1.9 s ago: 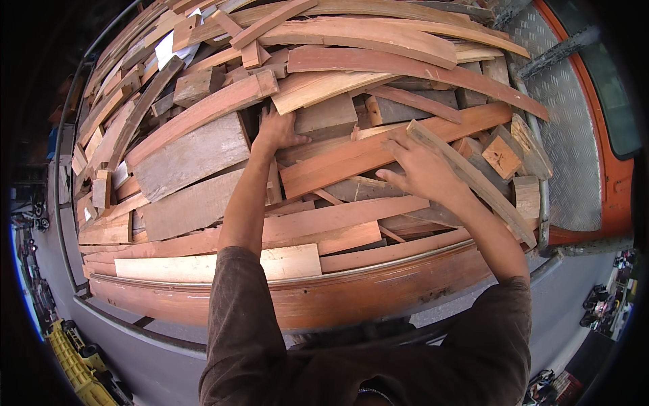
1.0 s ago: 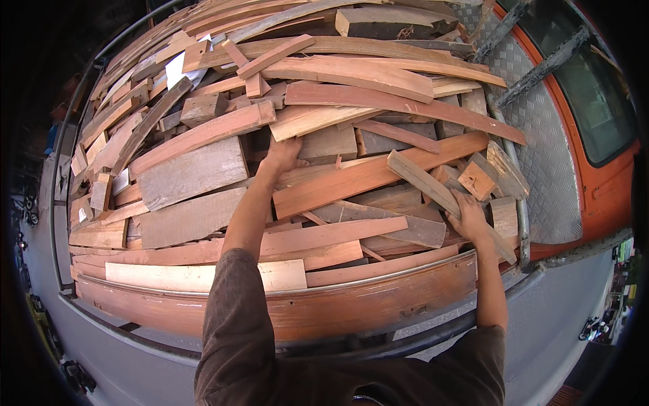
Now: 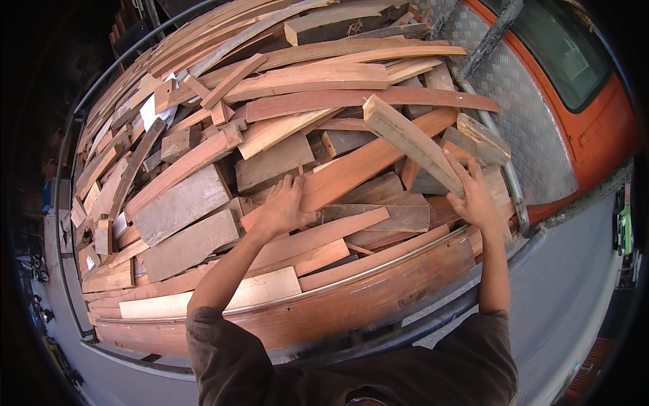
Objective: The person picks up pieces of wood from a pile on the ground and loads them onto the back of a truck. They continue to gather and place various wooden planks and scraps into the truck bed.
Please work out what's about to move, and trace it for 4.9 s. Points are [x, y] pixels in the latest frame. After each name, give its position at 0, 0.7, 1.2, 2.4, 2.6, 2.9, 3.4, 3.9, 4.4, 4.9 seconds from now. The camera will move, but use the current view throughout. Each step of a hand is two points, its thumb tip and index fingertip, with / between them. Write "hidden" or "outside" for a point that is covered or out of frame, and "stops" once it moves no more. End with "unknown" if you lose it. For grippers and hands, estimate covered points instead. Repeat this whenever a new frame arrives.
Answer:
long wide reddish plank: [355, 167] [271, 267] [260, 113] [378, 294] [359, 291] [347, 256] [360, 259] [376, 252] stops
grey-brown plank: [431, 157] [426, 149] [461, 135] [422, 195] [417, 186] [418, 171] [464, 147] [431, 164] [378, 264] [398, 248]
left hand: [312, 216]/[295, 174] [203, 338]/[181, 292] [167, 213]/[141, 157] [289, 336]/[280, 300] [287, 329]/[276, 293] [287, 305]/[267, 263] [284, 290]/[272, 261] [272, 263]/[269, 245] [289, 282]/[270, 237] [306, 291]/[290, 254]
right hand: [450, 195]/[446, 150] [457, 193]/[449, 150] [475, 184]/[477, 141] [425, 202]/[408, 169] [435, 203]/[421, 167] [445, 192]/[434, 155] [473, 178]/[478, 139] [450, 192]/[445, 153] [352, 265]/[344, 223] [474, 218]/[477, 204]

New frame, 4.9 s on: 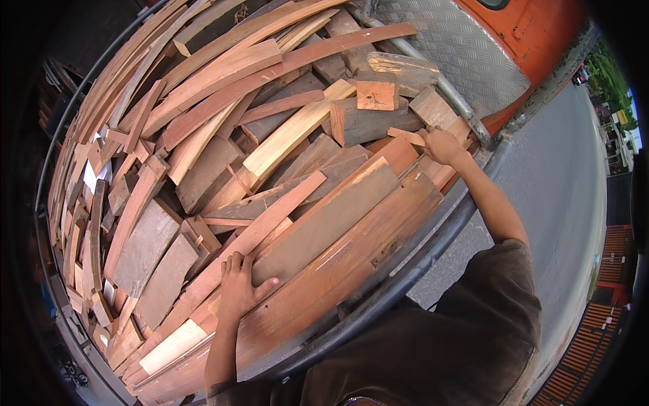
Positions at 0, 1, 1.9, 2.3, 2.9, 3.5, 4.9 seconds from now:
small orange wood offcut: [407, 136] [416, 136] [405, 136] [450, 49] hidden hidden [360, 86]
chunky tan wood block: [433, 109] [431, 108] [465, 89] stops
weathered block with flaking paint: [403, 73] [403, 73] [403, 73] [403, 73] [399, 73] [452, 78] [327, 139]
thick dark grey beam offcut: [370, 123] [370, 123] [370, 123] [370, 123] [370, 123] [374, 125] [282, 121]
left hand: [279, 283]/[250, 253] [416, 143]/[396, 133] [380, 189]/[374, 161] [380, 187]/[370, 159] [372, 135]/[349, 108] [360, 127]/[335, 95] [317, 153]/[312, 116]
right hand: [427, 150]/[426, 134] [432, 123]/[445, 91] [410, 151]/[422, 143] [458, 64]/[465, 50] [405, 75]/[420, 59] [455, 93]/[480, 78] [414, 127]/[424, 114]

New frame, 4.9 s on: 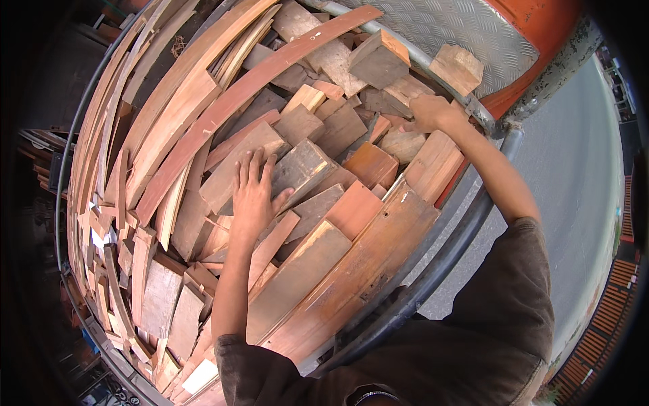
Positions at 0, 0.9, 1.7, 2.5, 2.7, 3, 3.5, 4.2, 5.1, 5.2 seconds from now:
short pale square block: [403, 145] [402, 134] [400, 111] [408, 114] [411, 125] [418, 120] [427, 92] [422, 100] [435, 91] [434, 88]
rough notched wood block: [408, 93] [408, 93] [408, 93] [402, 84] [406, 93] [404, 93] [403, 72] [408, 50] stops
left hand: [288, 190]/[271, 154] [277, 244]/[251, 202] [395, 172]/[359, 174] [397, 153]/[378, 125] [396, 160]/[383, 126] [398, 162]/[385, 121] [410, 145]/[385, 110] [412, 127]/[380, 118] [414, 130]/[395, 124] [407, 128]/[390, 129]
right hand: [401, 129]/[412, 108] [421, 149]/[421, 104] [414, 134]/[403, 86] [410, 126]/[398, 102] [429, 124]/[407, 92] [413, 124]/[393, 85] [407, 90]/[403, 74] [407, 71]/[402, 53] [405, 77]/[399, 60] [404, 74]/[398, 56]

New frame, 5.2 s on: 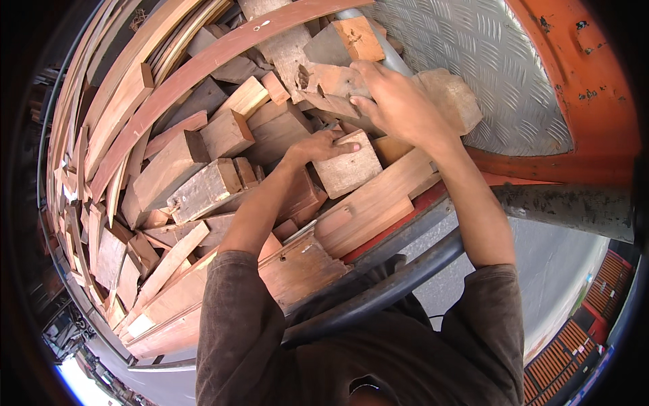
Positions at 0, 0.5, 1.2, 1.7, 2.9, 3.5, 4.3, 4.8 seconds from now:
short pale square block: [347, 164] [363, 163] [363, 163] [355, 172] [358, 161] [369, 146] [359, 158] [359, 158]
rough notched wood block: [332, 90] [330, 87] [327, 85] [329, 86] [329, 86] [325, 90] [342, 111] [338, 108]
left hand: [361, 150]/[348, 139] [423, 142]/[415, 106] [374, 154]/[364, 112] [371, 159]/[362, 134] [401, 104]/[375, 85] [364, 181]/[350, 122] [323, 169]/[312, 149] [345, 167]/[331, 152]
right hand: [356, 98]/[359, 68] [355, 99]/[356, 68] [354, 99]/[354, 66] [355, 99]/[354, 65] [359, 96]/[358, 62] [353, 100]/[352, 67] [361, 112]/[363, 86] [356, 109]/[365, 89]

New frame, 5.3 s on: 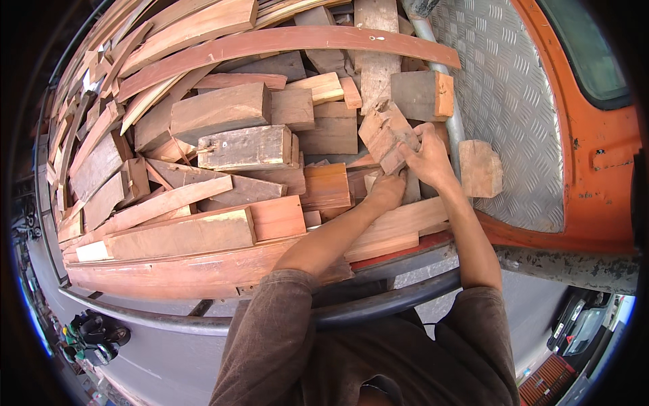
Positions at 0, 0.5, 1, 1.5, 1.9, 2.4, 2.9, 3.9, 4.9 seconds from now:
grey block with orange cut end: [422, 96] [422, 96] [422, 96] [422, 96] [422, 96] [422, 96] [422, 96] [405, 157] [409, 179]
rough notched wood block: [388, 135] [366, 153] [365, 183] [365, 182] [365, 188] [364, 184] [366, 186] [360, 175] [360, 175]
short tan slat: [442, 137] [442, 137] [442, 137] [442, 137] [442, 137] [442, 137] [442, 137] [434, 121] [421, 96]
left hand: [405, 201]/[401, 178] [352, 184]/[338, 164] [372, 163]/[353, 156] [378, 159]/[363, 146] [376, 175]/[364, 155] [375, 158]/[357, 158] [373, 158]/[347, 169] [385, 141]/[363, 110] [395, 202]/[402, 151]
right hand: [401, 145]/[418, 134] [367, 179]/[387, 162] [363, 210]/[372, 187] [378, 176]/[380, 160] [375, 181]/[382, 161] [375, 167]/[384, 159] [377, 169]/[377, 166] [427, 151]/[443, 118] [417, 107]/[419, 91]

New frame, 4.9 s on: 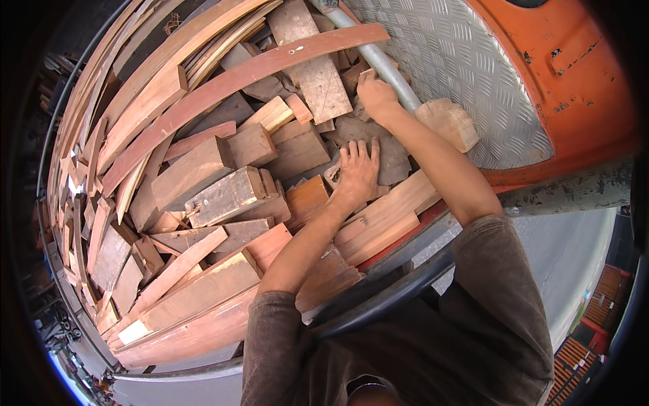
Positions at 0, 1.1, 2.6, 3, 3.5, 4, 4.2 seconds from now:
chunky tan wood block: [449, 125] [449, 125] [449, 125] [437, 132] [454, 131] [446, 137] [446, 137]
left hand: [384, 191]/[371, 141] [415, 164]/[399, 131] [404, 179]/[386, 138] [403, 157]/[378, 135] [389, 174]/[369, 150] [280, 163]/[251, 126] [174, 172]/[150, 158]
right hand: [371, 93]/[367, 76] [372, 110]/[371, 104] [386, 123]/[387, 120] [417, 117]/[429, 88] [444, 135]/[455, 89] [380, 143]/[387, 92] [263, 203]/[256, 149]

